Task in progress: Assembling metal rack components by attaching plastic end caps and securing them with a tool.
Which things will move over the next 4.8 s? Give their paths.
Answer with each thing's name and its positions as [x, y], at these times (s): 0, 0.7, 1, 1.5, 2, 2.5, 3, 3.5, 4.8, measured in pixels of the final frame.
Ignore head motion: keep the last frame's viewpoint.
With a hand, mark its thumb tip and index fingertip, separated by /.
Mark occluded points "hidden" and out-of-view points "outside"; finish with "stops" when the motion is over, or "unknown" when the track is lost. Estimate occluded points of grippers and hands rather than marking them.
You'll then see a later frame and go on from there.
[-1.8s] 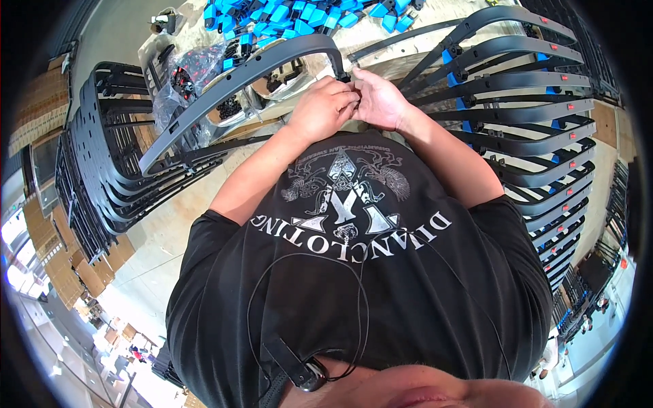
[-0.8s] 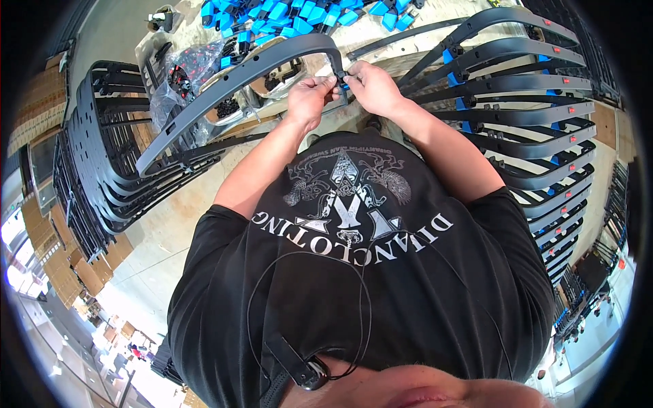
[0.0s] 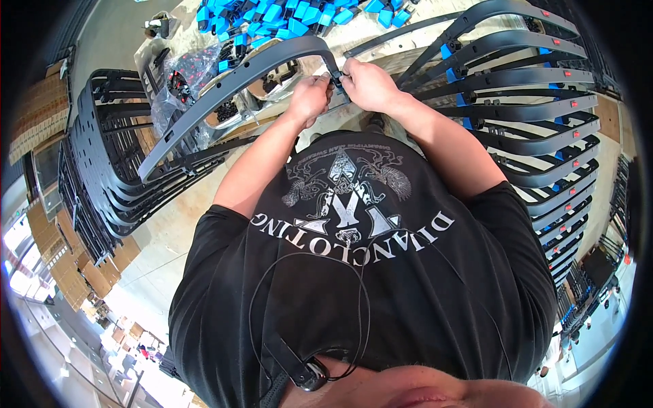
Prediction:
blue plastic end cap: hidden hidden hidden hidden hidden hidden hidden [401, 19] [210, 179]
left hand: [328, 74]/[331, 88] [327, 76]/[329, 87] [329, 77]/[331, 86] [324, 78]/[330, 90] [334, 80]/[338, 89] [333, 107]/[326, 94] [257, 143]/[260, 144] [263, 152]/[266, 155] [203, 192]/[203, 181]
right hand: [345, 79]/[351, 77] [344, 79]/[352, 76] [344, 80]/[351, 75] [345, 80]/[352, 77] [345, 78]/[352, 74] [361, 70]/[364, 73] [390, 30]/[400, 36] [405, 11]/[403, 21] [202, 169]/[196, 180]

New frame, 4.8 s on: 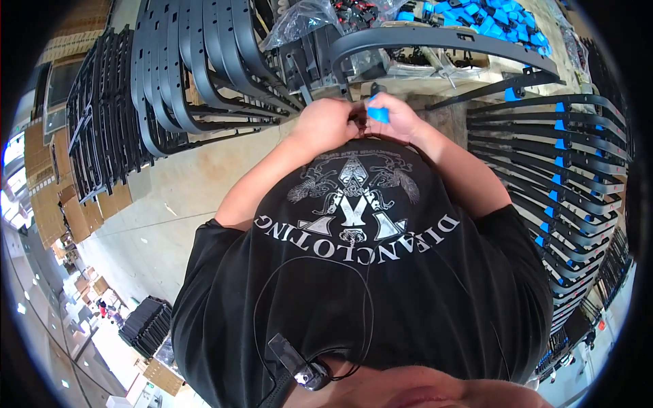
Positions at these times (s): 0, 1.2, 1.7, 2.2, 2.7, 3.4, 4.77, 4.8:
blue plastic end cap: [377, 113] [348, 97] stops
left hand: [357, 125]/[356, 112] [324, 85]/[328, 92] [330, 86]/[335, 92] [338, 94]/[331, 88] [363, 118]/[365, 109] [342, 93]/[333, 91] [340, 94]/[335, 98] [340, 95]/[335, 98]
right hand: [374, 96]/[348, 107] [340, 111]/[344, 99] [342, 109]/[346, 100] [355, 98]/[359, 97] [381, 77]/[356, 90] [354, 89]/[352, 86] [354, 80]/[352, 90] [354, 81]/[353, 93]

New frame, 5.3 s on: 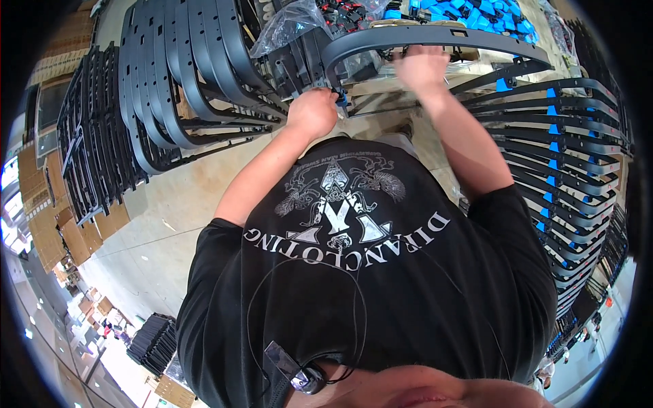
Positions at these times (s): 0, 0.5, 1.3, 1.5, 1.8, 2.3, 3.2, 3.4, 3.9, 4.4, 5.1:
silver ratchet wrench: [430, 74] [420, 78] [440, 118] [438, 124] [425, 133] [410, 140] [355, 137] [354, 96] [352, 129] [358, 121] [350, 96]
yellow and black T-handle hex key: hidden hidden [305, 107] [304, 103] [307, 100] [309, 97] [312, 101] [319, 96] [315, 99] stops
left hand: [333, 97]/[327, 101] [340, 101]/[330, 107] [303, 101]/[301, 100] [307, 94]/[305, 96] [313, 92]/[310, 93] [314, 91]/[313, 92] [322, 91]/[314, 93] [333, 90]/[325, 91] stops
right hand: [400, 51]/[414, 45] [421, 91]/[423, 85] [433, 128]/[433, 120] [435, 135]/[435, 131] [425, 145]/[428, 144] [410, 153]/[419, 154] [345, 107]/[349, 109] [355, 103]/[362, 98] [343, 113]/[343, 120] [345, 106]/[340, 113] [351, 103]/[361, 98]

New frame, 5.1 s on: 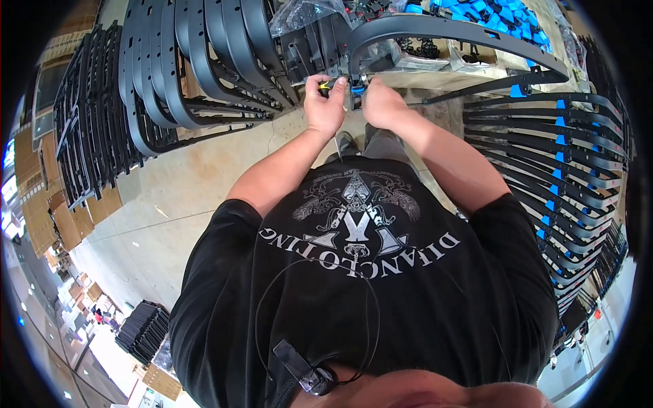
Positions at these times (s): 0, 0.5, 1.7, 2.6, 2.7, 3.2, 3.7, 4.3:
silver ratchet wrench: [365, 86] [373, 125] [364, 97] [367, 99] [389, 95] [457, 144] [503, 96] [504, 113]
yellow and black T-handle hex key: [328, 88] [328, 86] [326, 88] [319, 87] [322, 84] [433, 99] [527, 109] [521, 86]
left hand: [344, 81]/[333, 82] [344, 79]/[331, 79] [342, 83]/[327, 81] [336, 90]/[332, 96] [344, 88]/[340, 88] [428, 113]/[424, 102] [510, 93]/[505, 91] [518, 97]/[505, 83]
right hand: [365, 93]/[375, 89] [360, 105]/[365, 110] [359, 115]/[372, 98] [361, 114]/[365, 109] [378, 104]/[378, 100] [450, 118]/[440, 110] [525, 109]/[515, 95] [529, 83]/[520, 81]

